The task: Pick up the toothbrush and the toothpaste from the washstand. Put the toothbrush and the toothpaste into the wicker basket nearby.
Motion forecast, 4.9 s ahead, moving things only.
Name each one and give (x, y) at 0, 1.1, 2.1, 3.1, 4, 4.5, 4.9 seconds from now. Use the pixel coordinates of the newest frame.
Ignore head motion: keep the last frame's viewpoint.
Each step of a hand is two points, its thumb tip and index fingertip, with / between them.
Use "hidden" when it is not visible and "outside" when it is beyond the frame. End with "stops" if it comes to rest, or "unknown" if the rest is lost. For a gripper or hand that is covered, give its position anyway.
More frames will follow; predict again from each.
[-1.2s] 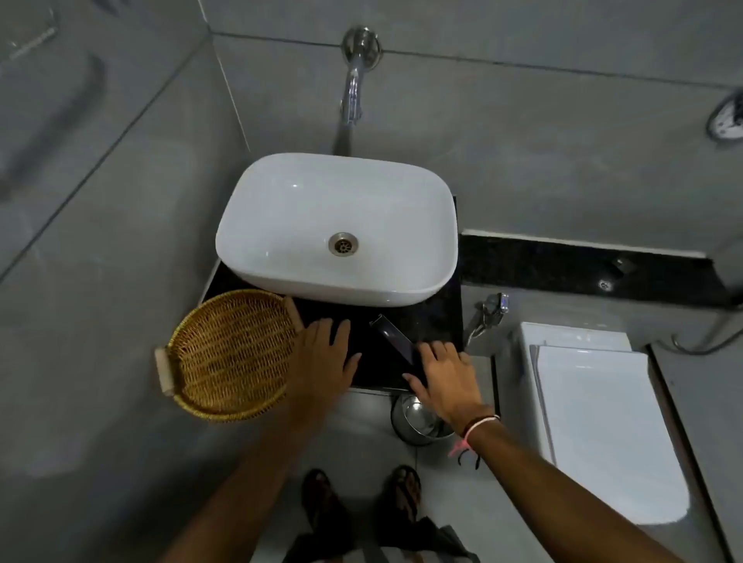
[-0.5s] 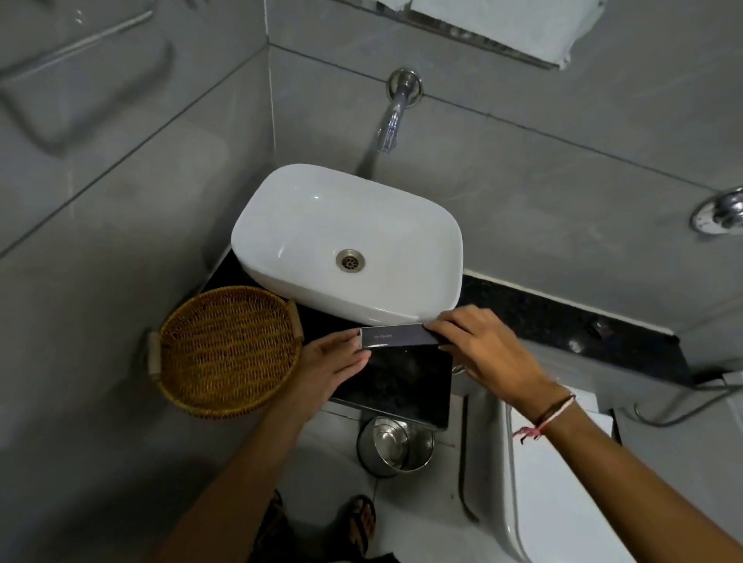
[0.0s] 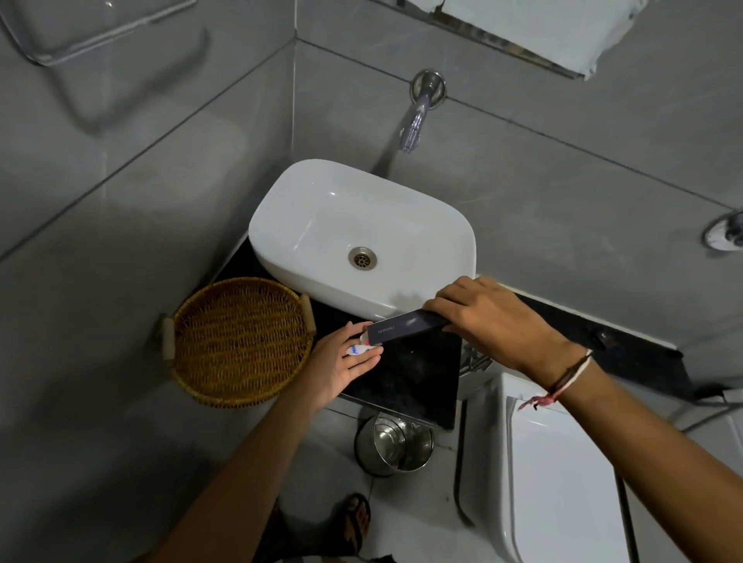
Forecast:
slim dark cardboard box: (406, 325) (514, 434) (414, 457) hidden hidden hidden hidden
small toothpaste tube with red cap: (359, 348) (396, 358) (427, 351) (393, 330) (170, 305) (237, 325) (229, 324)
white toothbrush: hidden (432, 360) (453, 352) (426, 349) (265, 318) (265, 317) (257, 309)
left hand: (357, 324)/(371, 326) (407, 364)/(410, 352) (437, 355)/(436, 345) (403, 337)/(413, 328) (191, 313)/(177, 288) (242, 332)/(235, 323) (233, 324)/(230, 331)
right hand: (445, 322)/(425, 302) (528, 487)/(531, 459) (421, 468)/(420, 465) (486, 354)/(486, 349) (294, 342)/(283, 349) (271, 340)/(272, 341) (261, 329)/(266, 326)

